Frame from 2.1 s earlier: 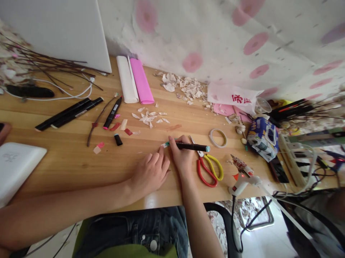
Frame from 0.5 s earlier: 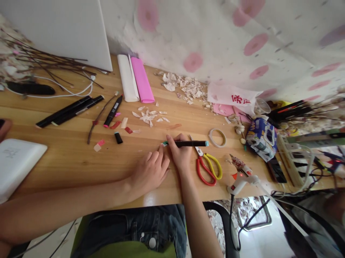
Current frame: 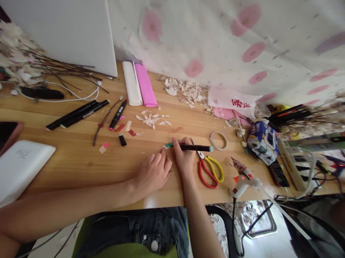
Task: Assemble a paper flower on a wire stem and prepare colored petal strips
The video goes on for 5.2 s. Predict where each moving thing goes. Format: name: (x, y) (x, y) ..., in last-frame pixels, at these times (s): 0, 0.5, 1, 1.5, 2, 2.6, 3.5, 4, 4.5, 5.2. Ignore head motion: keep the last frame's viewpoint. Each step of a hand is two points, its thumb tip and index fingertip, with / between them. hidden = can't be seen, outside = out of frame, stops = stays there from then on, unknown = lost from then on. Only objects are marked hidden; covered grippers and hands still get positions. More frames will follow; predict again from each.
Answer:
black marker with teal ends: (192, 148) (205, 154) (214, 158) (212, 156) (207, 154) (196, 150) (197, 151) (200, 152) (200, 152) (195, 163)
teal paper strip: (167, 146) (166, 144) (174, 163) (173, 158) (172, 150) stops
left hand: (169, 168)/(166, 157) (167, 167)/(164, 157) (169, 159)/(176, 161) (169, 159)/(168, 156) (169, 164)/(171, 154) (171, 171)/(173, 159) (171, 169)/(173, 158) (171, 169)/(173, 158) (171, 169)/(173, 159) (172, 170)/(174, 153)
right hand: (172, 138)/(176, 149) (191, 137)/(188, 149) (203, 139)/(196, 149) (201, 139)/(197, 148) (192, 138)/(191, 142) (184, 138)/(185, 151) (184, 138)/(185, 150) (185, 138)/(186, 150) (186, 138)/(186, 149) (182, 150)/(184, 152)

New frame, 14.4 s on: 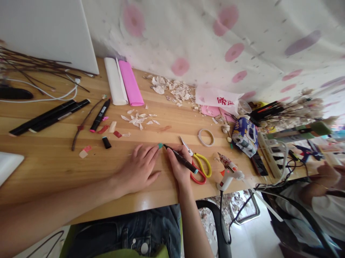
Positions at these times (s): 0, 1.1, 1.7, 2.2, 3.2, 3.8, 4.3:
black marker with teal ends: (181, 160) (182, 159) (189, 162) (189, 163) (190, 165) (191, 165) (174, 160)
teal paper strip: (160, 145) (159, 145) (154, 151) (154, 151) (154, 150) (168, 118) (168, 117)
left hand: (160, 169)/(159, 151) (159, 168)/(160, 151) (148, 139)/(143, 132) (159, 135)/(156, 140) (164, 144)/(160, 146) (168, 106)/(165, 108) (179, 162)/(167, 166)
right hand: (168, 149)/(171, 155) (171, 148)/(172, 152) (180, 147)/(180, 151) (181, 149)/(180, 153) (182, 149)/(181, 154) (183, 149)/(181, 155) (172, 152)/(171, 144)

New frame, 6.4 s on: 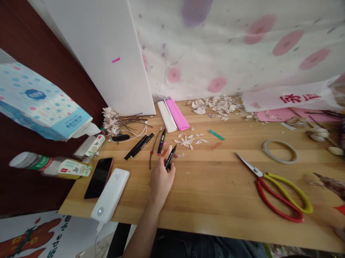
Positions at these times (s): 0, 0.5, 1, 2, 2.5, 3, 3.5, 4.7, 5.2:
black marker with teal ends: (170, 158) (171, 158) (190, 169) (228, 201) (245, 206) (222, 191) (148, 146) (147, 152) (147, 152)
black marker cap: hidden hidden (199, 182) (270, 187) (268, 191) (235, 175) (152, 137) (155, 139) (155, 139)
left hand: (171, 165)/(168, 161) (171, 164)/(169, 160) (197, 178)/(196, 173) (229, 202)/(232, 196) (239, 205)/(244, 197) unknown

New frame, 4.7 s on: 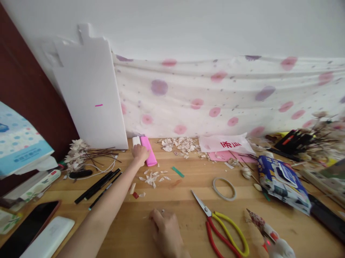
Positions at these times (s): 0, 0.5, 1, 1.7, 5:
white crepe paper roll: (136, 144) (139, 152) (127, 158) (143, 214) (104, 220)
scissors with red and yellow handles: (216, 224) (216, 224) (216, 224) (216, 224) outside
left hand: (146, 150)/(142, 146) (142, 152)/(140, 151) (136, 153)/(136, 154) (171, 220)/(171, 213) (155, 205)/(147, 195)
right hand: (156, 219)/(150, 222) (155, 220)/(149, 223) (156, 219)/(149, 222) (172, 224)/(168, 234) outside

